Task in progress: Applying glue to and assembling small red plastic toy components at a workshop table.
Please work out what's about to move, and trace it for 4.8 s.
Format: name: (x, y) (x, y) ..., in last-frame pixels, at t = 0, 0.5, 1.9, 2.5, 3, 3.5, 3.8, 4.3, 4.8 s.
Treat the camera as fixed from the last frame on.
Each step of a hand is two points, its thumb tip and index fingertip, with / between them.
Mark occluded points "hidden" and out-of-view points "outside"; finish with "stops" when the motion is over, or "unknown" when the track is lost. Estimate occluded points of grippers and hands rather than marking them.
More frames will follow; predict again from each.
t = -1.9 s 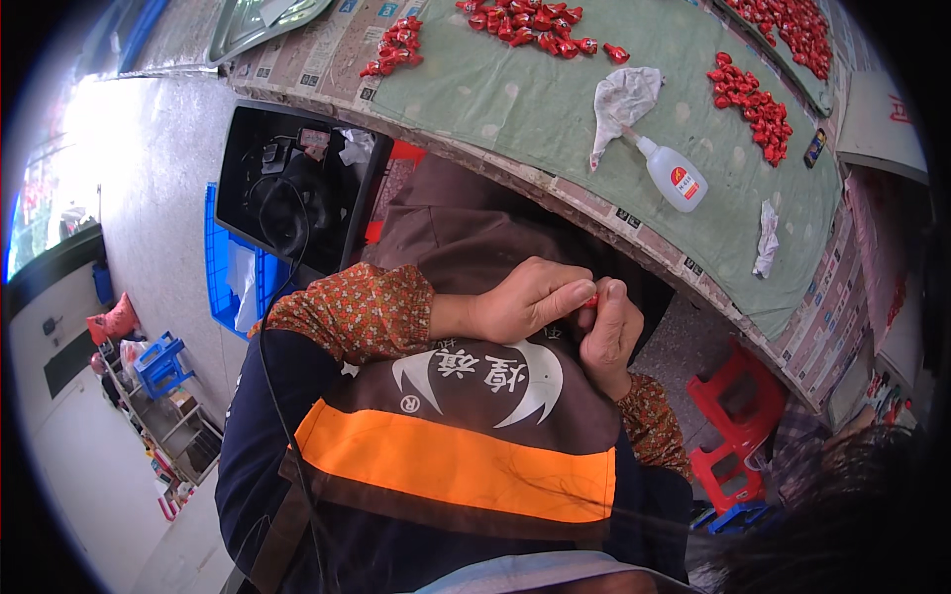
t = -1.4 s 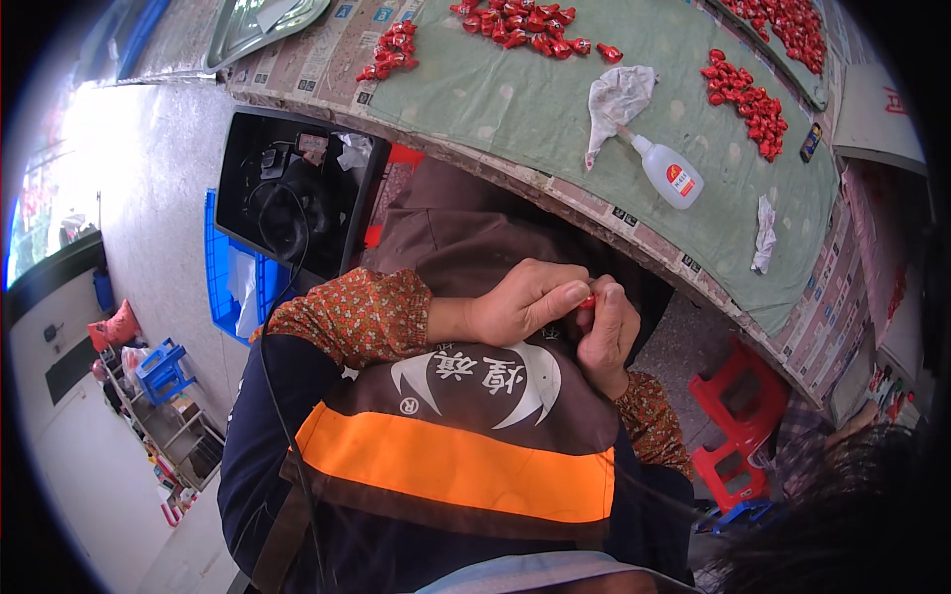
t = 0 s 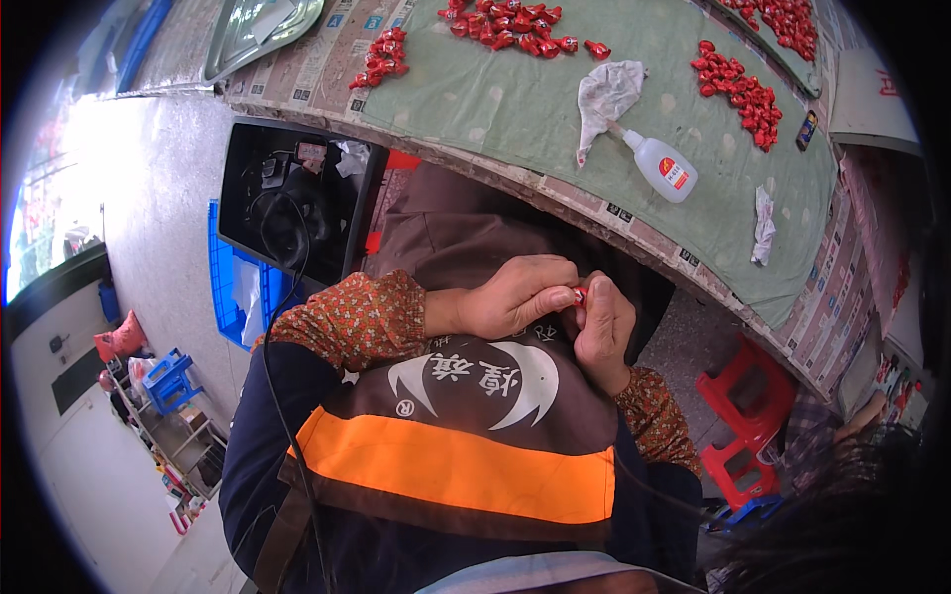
small red plastic toy assembly: (580, 297) (572, 305) (564, 316) (572, 297) (564, 287) (572, 285) (575, 283) (574, 280) (564, 281)
left hand: (572, 298)/(562, 295) (565, 316)/(552, 299) (562, 294)/(541, 320) (572, 278)/(555, 309) (561, 255)/(567, 294) (564, 250)/(578, 291) (567, 249)/(585, 287) (565, 263)/(560, 280) (559, 257)/(567, 285)
right hand: (600, 279)/(581, 311) (593, 282)/(579, 317) (560, 309)/(575, 313) (576, 289)/(575, 301) (570, 278)/(565, 290) (582, 281)/(565, 285) (586, 278)/(565, 283) (592, 268)/(576, 289) (581, 273)/(571, 290)

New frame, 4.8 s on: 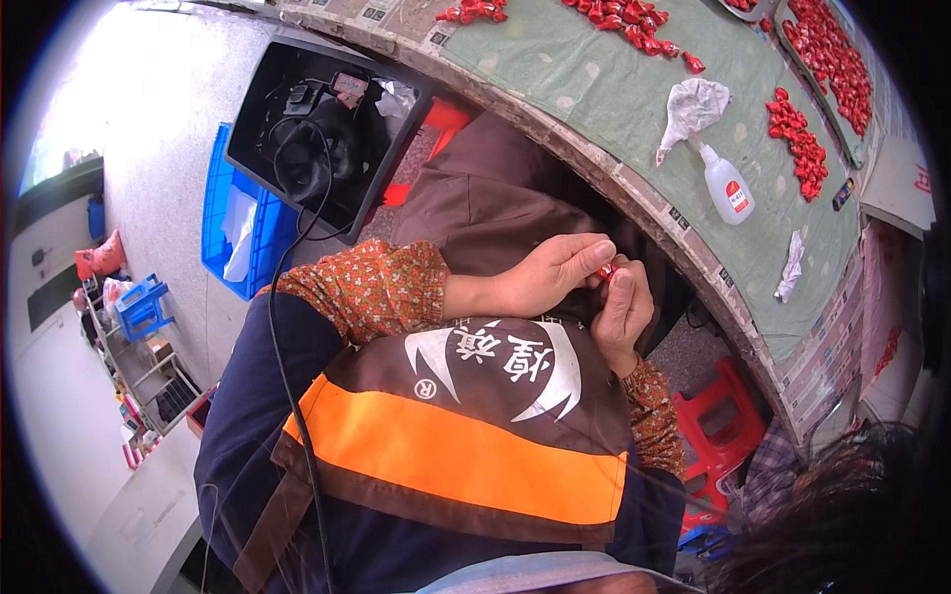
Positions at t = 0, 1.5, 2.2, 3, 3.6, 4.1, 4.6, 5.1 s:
left hand: (610, 246)/(606, 277) (605, 241)/(591, 266) (603, 241)/(580, 280) (607, 236)/(589, 279) (601, 238)/(576, 277) (604, 245)/(582, 271) (608, 251)/(592, 268) (610, 256)/(589, 266)
right hand: (623, 268)/(606, 282) (601, 272)/(605, 269) (607, 270)/(600, 271) (617, 266)/(598, 275) (612, 266)/(601, 287) (603, 273)/(589, 277) (602, 283)/(593, 269) (599, 284)/(598, 278)

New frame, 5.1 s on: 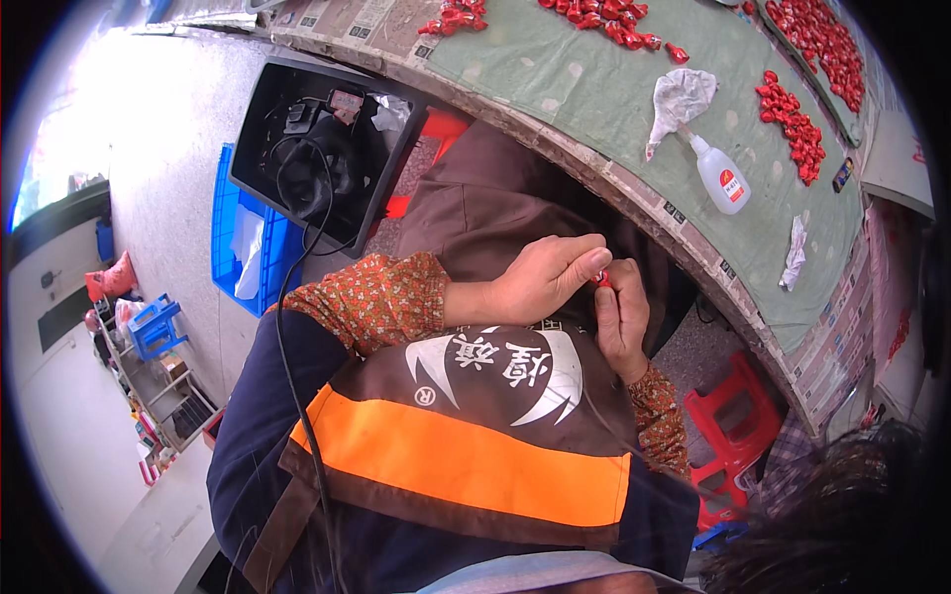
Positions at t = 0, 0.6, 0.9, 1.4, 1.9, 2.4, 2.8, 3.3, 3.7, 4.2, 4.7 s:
left hand: (607, 254)/(589, 266) (609, 261)/(593, 262) (607, 262)/(595, 260) (604, 263)/(599, 260) (592, 277)/(600, 265) (595, 278)/(590, 266) (600, 264)/(592, 258) (601, 274)/(584, 272) (599, 269)/(581, 274) (592, 260)/(574, 276) (580, 234)/(577, 254)
right hand: (600, 284)/(599, 277) (605, 285)/(614, 267) (605, 283)/(617, 264) (612, 280)/(623, 263) (619, 293)/(615, 277) (601, 292)/(610, 278) (602, 287)/(614, 274) (593, 292)/(602, 283) stops

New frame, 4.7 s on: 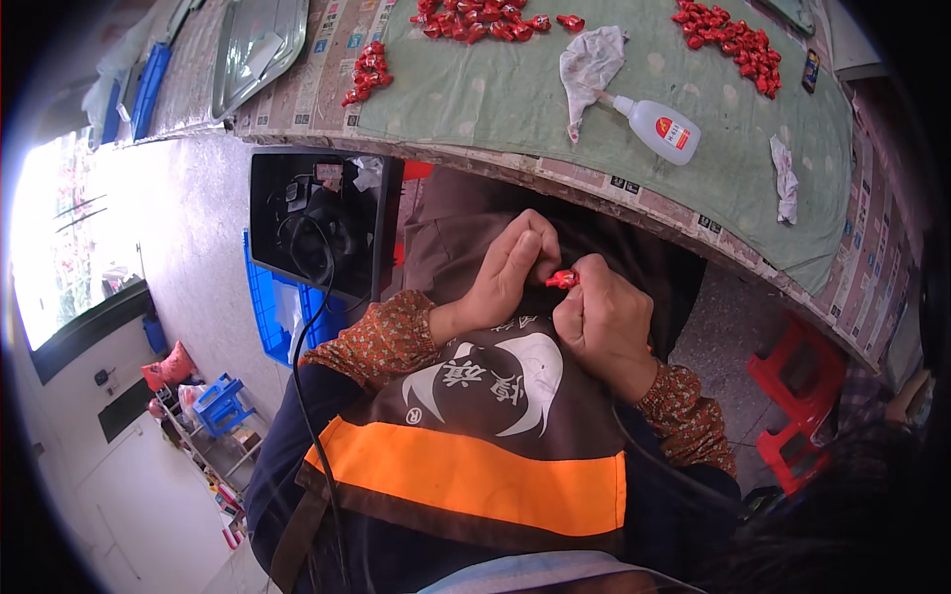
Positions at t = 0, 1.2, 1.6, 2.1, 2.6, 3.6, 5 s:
small red plastic toy assembly: (562, 279) (562, 271) (568, 274) (887, 182) hidden hidden hidden
small red plastic toy component: (571, 24) (571, 24) (571, 24) (571, 24) (571, 24) (571, 24) (556, 85)
white plastic glue bottle: (664, 131) (664, 131) (664, 131) (664, 131) (664, 131) (664, 131) (697, 149)
left hand: (540, 239)/(551, 257) (553, 247)/(560, 277) (560, 242)/(555, 275) (541, 195)/(545, 205) (541, 177)/(528, 182) (540, 173)/(542, 164) (543, 87)/(573, 80)
right hand: (573, 293)/(577, 283) (566, 284)/(579, 284) (580, 279)/(592, 271) (889, 201)/(877, 196) unknown

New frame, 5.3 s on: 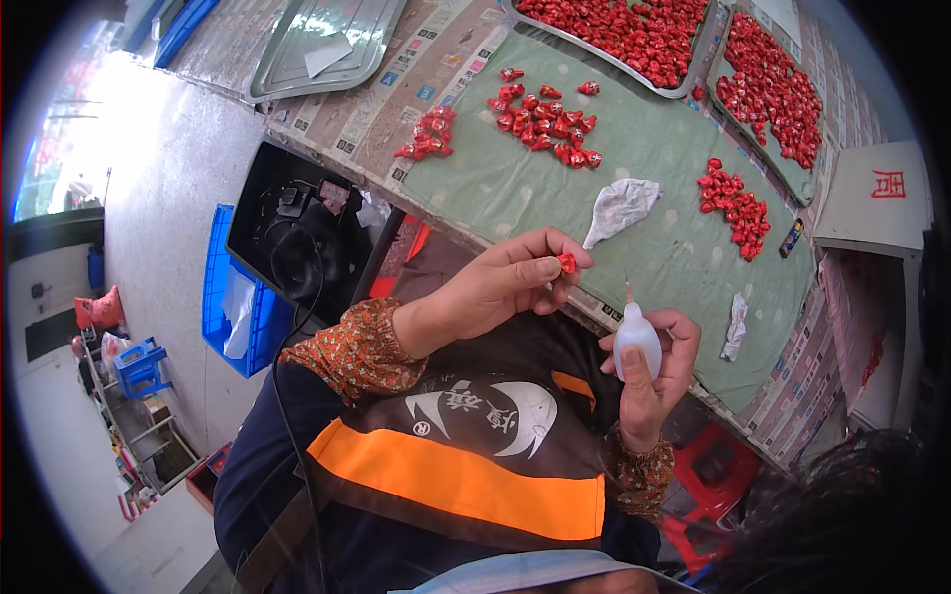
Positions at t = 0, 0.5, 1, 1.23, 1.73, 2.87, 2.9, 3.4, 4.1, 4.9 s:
small red plastic toy component: (566, 264) (541, 303) (539, 300) (538, 302) (536, 308) stops
white plastic glue bottle: (636, 345) (616, 356) (604, 371) (602, 376) (586, 381) stops
left hand: (558, 259)/(585, 258) (532, 286)/(554, 290) (533, 301)/(555, 293) (525, 286)/(548, 290) (526, 286)/(543, 304) (528, 289)/(542, 312) (528, 289)/(542, 312) (527, 292)/(538, 315) (524, 290)/(532, 312) (523, 294)/(536, 297)
right hand: (630, 345)/(652, 310) (597, 354)/(628, 321) (580, 371)/(619, 343) (578, 374)/(617, 347) (560, 377)/(596, 354) (556, 372)/(584, 352) stops

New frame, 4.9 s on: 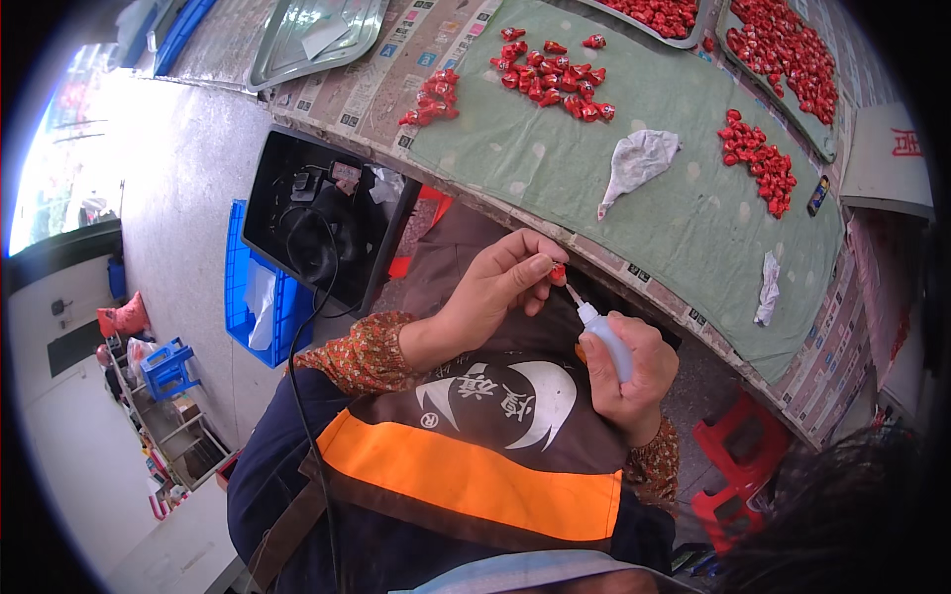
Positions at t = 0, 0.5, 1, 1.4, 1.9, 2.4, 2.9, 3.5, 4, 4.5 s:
small red plastic toy component: (557, 275) (559, 276) (553, 265) (560, 262) (564, 253) (573, 245) (550, 230) (564, 239) (565, 247) (571, 253)
white plastic glue bottle: (608, 346) (604, 349) (642, 331) (678, 259) (694, 224) stops
left hand: (542, 255)/(556, 258) (547, 267)/(552, 264) (545, 258)/(555, 250) (546, 240)/(566, 253) (548, 230)/(566, 240) (557, 241)/(579, 232) (541, 222)/(559, 222) (553, 224)/(571, 227) (552, 231)/(572, 233) (559, 238)/(579, 239)
right hand: (585, 335)/(612, 316) (583, 339)/(610, 319) (631, 327)/(651, 304) (670, 262)/(690, 234) (719, 221)/(730, 201) (764, 179)/(764, 164) (744, 165)/(748, 158) (734, 236)/(740, 227) (723, 237)/(735, 237) (727, 241)/(736, 239)

